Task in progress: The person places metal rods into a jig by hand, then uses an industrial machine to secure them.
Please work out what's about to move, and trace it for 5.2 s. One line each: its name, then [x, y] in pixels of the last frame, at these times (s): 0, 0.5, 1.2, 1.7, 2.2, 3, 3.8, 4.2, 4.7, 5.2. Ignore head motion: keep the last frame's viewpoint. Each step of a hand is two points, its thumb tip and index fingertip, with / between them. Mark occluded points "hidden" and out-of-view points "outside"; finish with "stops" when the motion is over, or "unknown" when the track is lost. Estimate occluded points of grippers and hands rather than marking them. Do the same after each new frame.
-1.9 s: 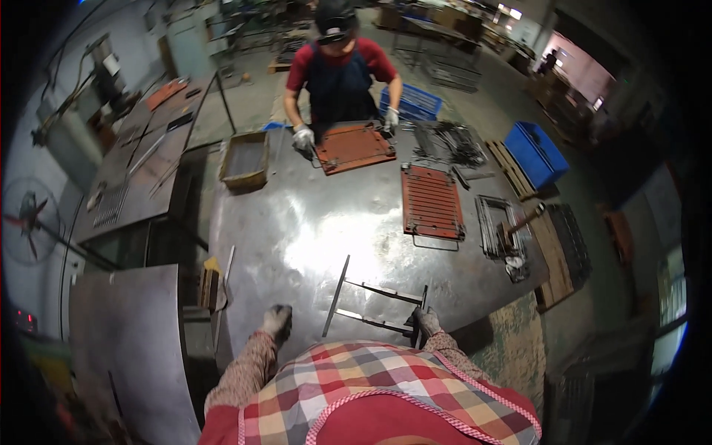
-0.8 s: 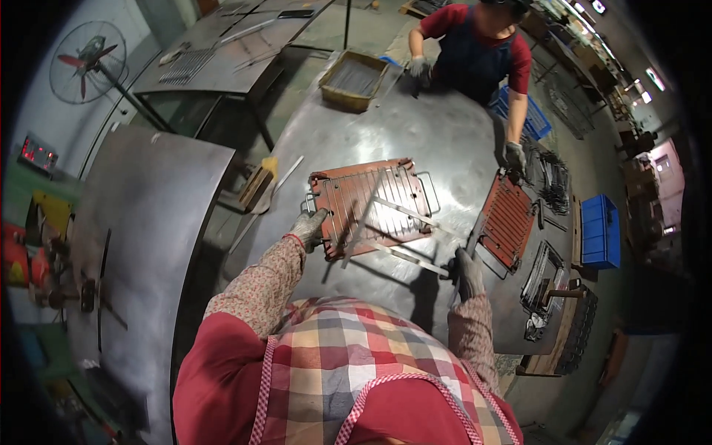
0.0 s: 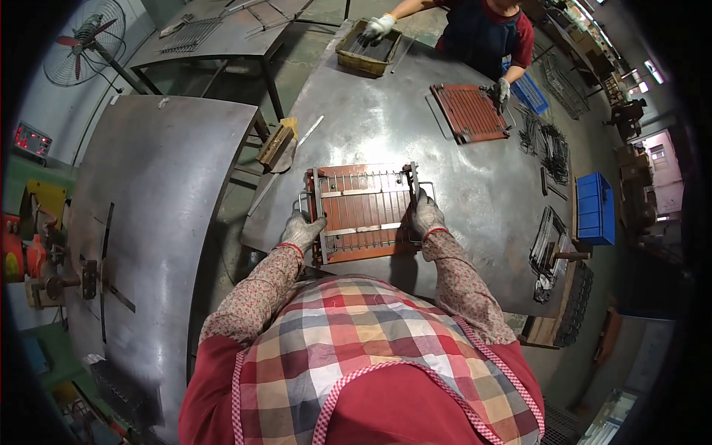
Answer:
ladder-shaped metal clamp frame: [365, 211] [366, 209] [200, 255] [137, 272] [140, 259] [140, 273] [125, 295] [140, 277] [146, 276] [140, 269]
orange jig with handles: [363, 212] [364, 213] [170, 285] [106, 300] [111, 286] [114, 296] [104, 312] [119, 296] [122, 298] [121, 287]
wire rack: [363, 211] [364, 212] [190, 266] [128, 280] [131, 268] [131, 282] [117, 301] [132, 284] [134, 287] [130, 278]
left hand: [325, 223]/[306, 218] [321, 228]/[302, 228] [175, 313]/[173, 318] [127, 322]/[131, 328] [124, 310]/[129, 318] [125, 325]/[130, 332] [117, 346]/[122, 348] [129, 323]/[130, 318] [122, 327]/[121, 333] [123, 320]/[122, 328]
right hand: [414, 211]/[424, 189] [418, 205]/[437, 191] [209, 211]/[219, 193] [127, 233]/[136, 220] [134, 214]/[143, 199] [131, 232]/[142, 214] [113, 248]/[112, 218] [133, 242]/[128, 206] [138, 230]/[134, 198] [127, 225]/[127, 200]

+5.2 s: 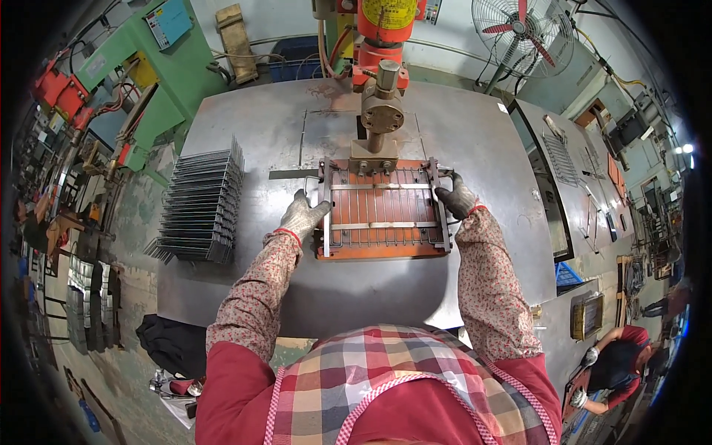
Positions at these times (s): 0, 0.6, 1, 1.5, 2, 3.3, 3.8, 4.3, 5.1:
ladder-shaped metal clamp frame: [383, 206] [393, 207] [351, 209] [353, 204] [378, 238] [511, 238] stops
orange jig with handles: [383, 209] [393, 209] [352, 212] [354, 208] [368, 240] [373, 254] [372, 251] [372, 251] [372, 259]
wire rack: [383, 207] [393, 208] [352, 210] [354, 206] [370, 238] [371, 255] [203, 194] stops
left hand: [329, 206]/[303, 194] [340, 208]/[315, 198] [298, 208]/[282, 198] [291, 201]/[278, 195] [312, 191]/[292, 188] [327, 234]/[326, 232] [178, 242]/[184, 234] [176, 223]/[181, 220] [304, 258]/[303, 259]
right hand: [438, 191]/[451, 177] [447, 189]/[461, 180] [409, 193]/[428, 180] [408, 190]/[427, 179] [442, 235]/[450, 211] [447, 229]/[447, 217] [451, 229]/[450, 217] [452, 228]/[450, 217] [448, 248]/[448, 241]

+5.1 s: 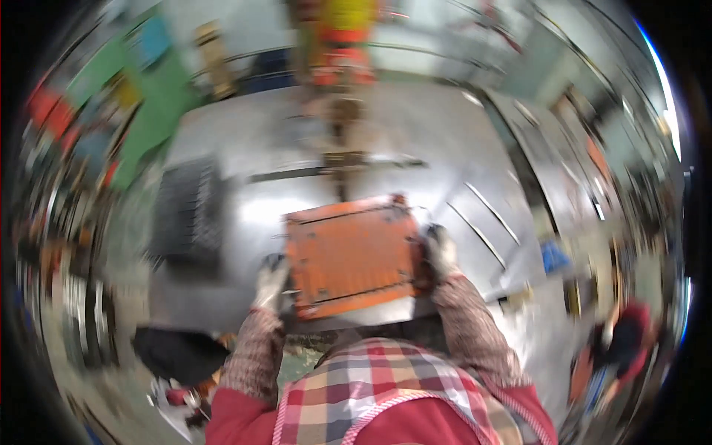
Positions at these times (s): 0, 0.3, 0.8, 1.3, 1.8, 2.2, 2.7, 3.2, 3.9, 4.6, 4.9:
orange jig with handles: [354, 256] [375, 296] [490, 381] [478, 387] [483, 389] [485, 391] [496, 404] [500, 404] [517, 410] [518, 415] [585, 381]
orange jig with handles: [581, 376] [581, 376] [581, 376] [581, 376] [581, 376] [581, 376] [581, 376] [581, 376] [581, 376] [581, 376] [546, 343]
rectangular wire frame: hidden hidden hidden hidden hidden outside outside [532, 436] [521, 411] [516, 414] [552, 418]
left hand: [286, 257]/[285, 259] [285, 272]/[286, 279] [505, 336]/[499, 344] [494, 348]/[488, 337] [492, 349]/[488, 348] [492, 349]/[488, 348] [497, 362]/[490, 359] [498, 365]/[490, 359] [507, 367]/[499, 366] [487, 393]/[493, 377] [533, 348]/[527, 336]
right hand: [427, 238]/[427, 232] [441, 298]/[442, 297] [491, 407]/[484, 406] outside outside outside outside outside [493, 436]/[503, 435] [482, 426]/[479, 427] [514, 444]/[514, 441]

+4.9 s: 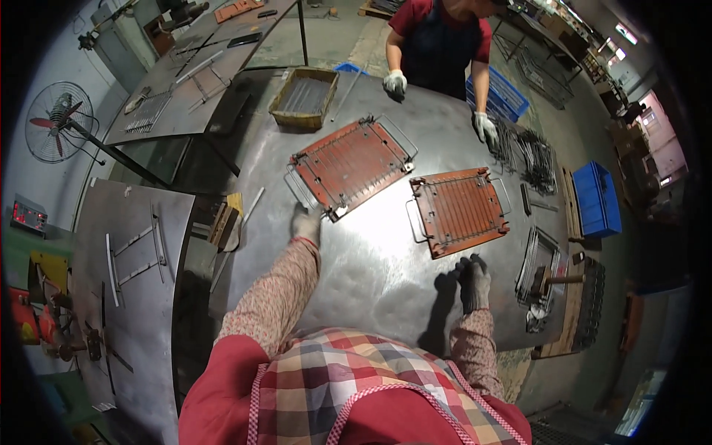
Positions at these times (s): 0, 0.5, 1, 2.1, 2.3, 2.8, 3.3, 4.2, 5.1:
ladder-shaped metal clamp frame: [136, 255] [136, 255] [128, 263] [294, 305] [296, 304] [296, 301] [291, 303] [127, 371] [112, 358]
orange jig with handles: [352, 166] [347, 217] [368, 252] [321, 278] [318, 278] [314, 280] [317, 277] [161, 337] [145, 324]
wire rack: [352, 166] [332, 223] hidden [303, 294] [303, 294] [302, 293] [301, 293] [136, 363] [121, 349]
left hand: [325, 205]/[312, 202] [301, 251]/[302, 257] [278, 301]/[284, 296] [264, 313]/[247, 306] [263, 314]/[246, 306] [261, 311]/[245, 303] [262, 317]/[251, 315] [143, 393]/[147, 397] [124, 380]/[127, 385]
right hand: [472, 262]/[471, 255] [381, 273]/[380, 265] [167, 249]/[181, 226] [358, 290]/[372, 281] [356, 286]/[370, 282] [351, 284]/[362, 282] [348, 275]/[367, 260] [132, 318]/[134, 293] [122, 307]/[118, 280]

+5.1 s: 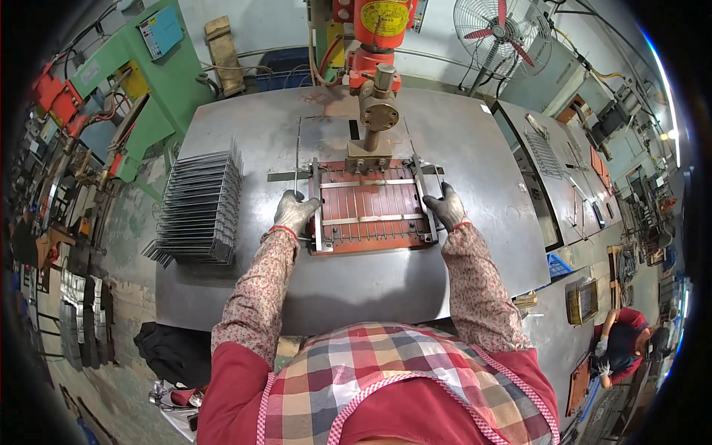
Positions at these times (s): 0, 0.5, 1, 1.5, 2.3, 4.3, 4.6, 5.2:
ladder-shaped metal clamp frame: [369, 201] [386, 197] [389, 194] [351, 195] [356, 170] [351, 191] [350, 191] [378, 239]
orange jig with handles: [369, 206] [386, 207] [388, 206] [343, 210] [347, 187] [345, 209] [345, 208] [366, 246]
wire rack: [369, 204] [386, 205] [388, 204] [343, 208] [347, 185] [346, 206] [345, 205] [366, 245]
left hand: [313, 205]/[296, 202] [338, 202]/[318, 200] [337, 203]/[317, 201] [287, 208]/[278, 209] [360, 251]/[364, 242] [292, 213]/[275, 201] [285, 207]/[273, 202] [304, 235]/[280, 223]
right hand: [422, 199]/[441, 184] [441, 199]/[455, 189] [439, 197]/[453, 191] [399, 205]/[418, 195] [397, 191]/[421, 165] [402, 201]/[424, 186] [400, 201]/[419, 188] [430, 239]/[435, 213]

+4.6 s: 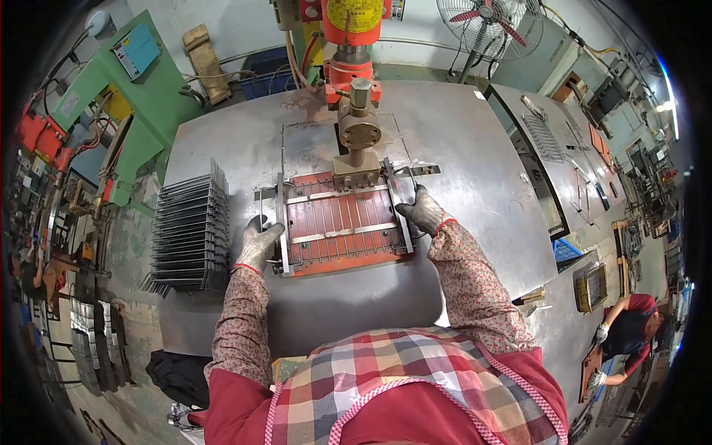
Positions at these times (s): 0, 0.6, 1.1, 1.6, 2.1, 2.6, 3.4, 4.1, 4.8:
ladder-shaped metal clamp frame: [340, 212] [373, 268] [525, 230] [526, 246] stops
orange jig with handles: [342, 219] [366, 258] [363, 257] [363, 257] [363, 257] [363, 257] [364, 267] [457, 331] [454, 323]
wire rack: [342, 216] [365, 257] [360, 252] [356, 265] [178, 223] [181, 225] [186, 231] hidden hidden
left hand: [279, 225]/[267, 218] [301, 253]/[275, 242] [296, 211]/[284, 215] [302, 271]/[303, 267] [161, 258]/[164, 250] [160, 260]/[167, 270] [290, 267]/[286, 272] [435, 284]/[430, 291] [437, 276]/[431, 281]
right hand: [398, 208]/[418, 191] [431, 246]/[435, 218] [542, 237]/[545, 227] [490, 237]/[496, 219] [470, 236]/[471, 220] [470, 236]/[471, 219] [443, 257]/[439, 256] [476, 357]/[472, 357] [471, 416]/[468, 416]

